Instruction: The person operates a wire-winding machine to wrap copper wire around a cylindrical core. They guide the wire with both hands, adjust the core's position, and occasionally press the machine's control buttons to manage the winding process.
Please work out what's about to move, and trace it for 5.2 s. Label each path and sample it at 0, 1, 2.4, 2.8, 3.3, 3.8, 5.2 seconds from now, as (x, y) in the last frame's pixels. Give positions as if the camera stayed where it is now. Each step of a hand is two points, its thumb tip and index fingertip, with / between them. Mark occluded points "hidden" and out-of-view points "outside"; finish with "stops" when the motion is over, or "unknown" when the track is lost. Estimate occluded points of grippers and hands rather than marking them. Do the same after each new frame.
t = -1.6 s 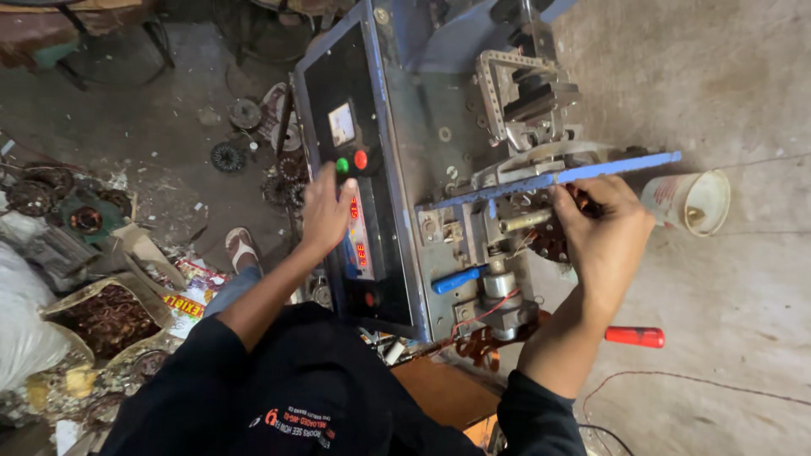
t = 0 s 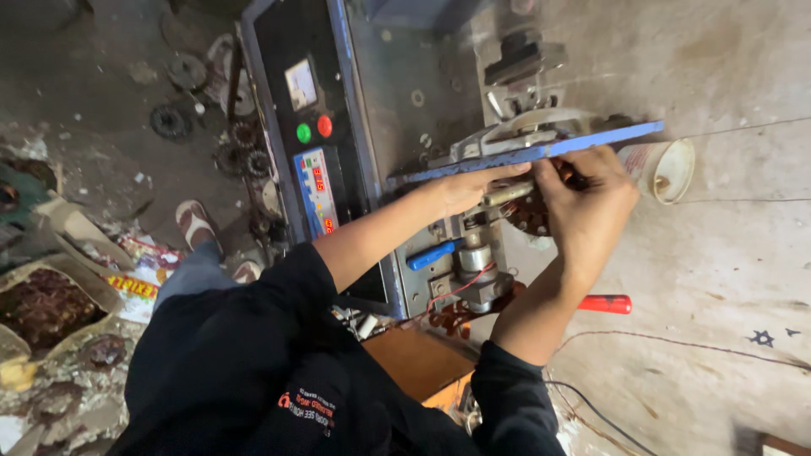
round stator core with copper windings: (539, 203) (589, 203) (571, 210) (556, 194) (561, 205) stops
left hand: (518, 171)/(529, 157) (602, 143)/(625, 150) (584, 138)/(600, 156) (546, 162)/(547, 160) (539, 174)/(550, 171) (535, 167)/(547, 152) (537, 164)/(548, 153)
right hand: (542, 163)/(559, 149) (595, 159)/(617, 140) (558, 138)/(576, 123) (561, 144)/(582, 134) (567, 166)/(581, 152) (563, 164)/(583, 144) (567, 165)/(586, 146)

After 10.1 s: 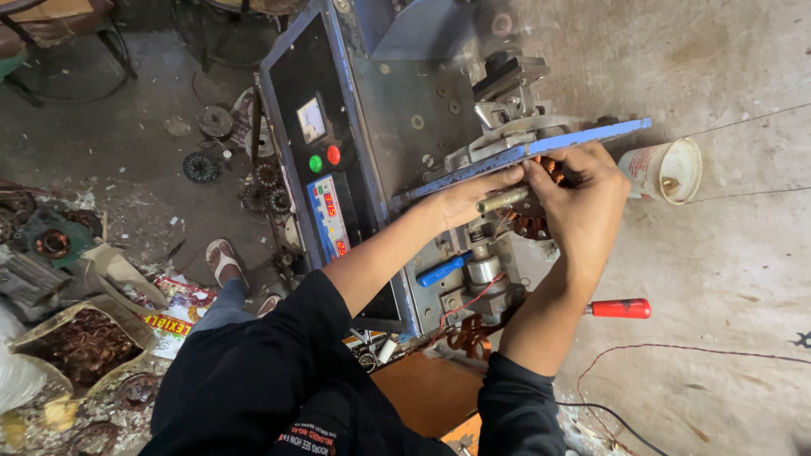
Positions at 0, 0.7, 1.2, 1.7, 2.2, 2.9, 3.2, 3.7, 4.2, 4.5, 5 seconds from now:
blue-handled screwdriver: (456, 263) (456, 263) (456, 263) (456, 263) (456, 263) (456, 263) (456, 263) (456, 263) (456, 263) (456, 263) (429, 287)
metal winding crank with counterweight: (498, 27) (498, 27) (498, 27) (498, 27) (498, 27) (501, 32) (503, 35) (557, 39) stops
left hand: (514, 174)/(527, 165) (514, 173)/(527, 165) (511, 171)/(524, 164) (512, 175)/(524, 167) (481, 267)/(501, 255) outside/(561, 29) outside/(438, 28) (513, 216)/(500, 156) (511, 221)/(520, 177) (506, 222)/(529, 187) (503, 223)/(525, 186)
right hand: (532, 166)/(546, 150) (532, 167)/(546, 150) (530, 167)/(546, 153) (533, 171)/(548, 152) (539, 171)/(551, 151) (536, 165)/(546, 144) (531, 161)/(540, 141) (530, 163)/(538, 141) (537, 197)/(561, 182) (499, 259)/(504, 245) (442, 296)/(434, 276)

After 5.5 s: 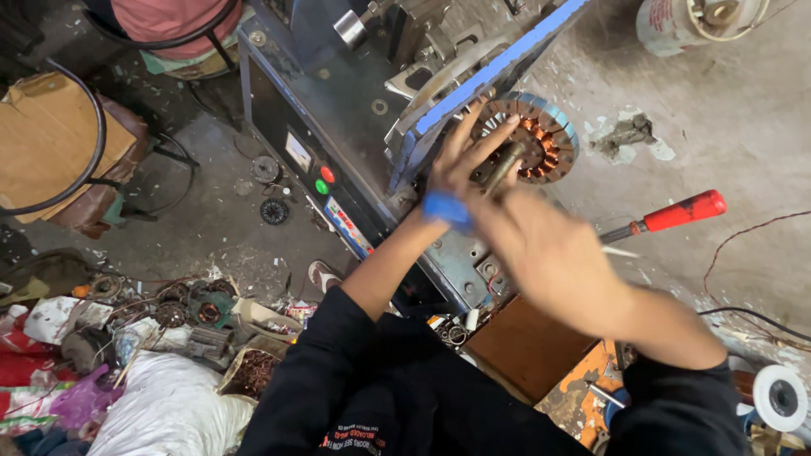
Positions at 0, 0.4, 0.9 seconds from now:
blue-handled screwdriver: (513, 227) (548, 174) (568, 154)
left hand: (513, 164)/(510, 121) (513, 176)/(504, 148) (512, 177)/(503, 140)
right hand: (489, 259)/(461, 216) (509, 179)/(491, 137) (512, 169)/(508, 127)

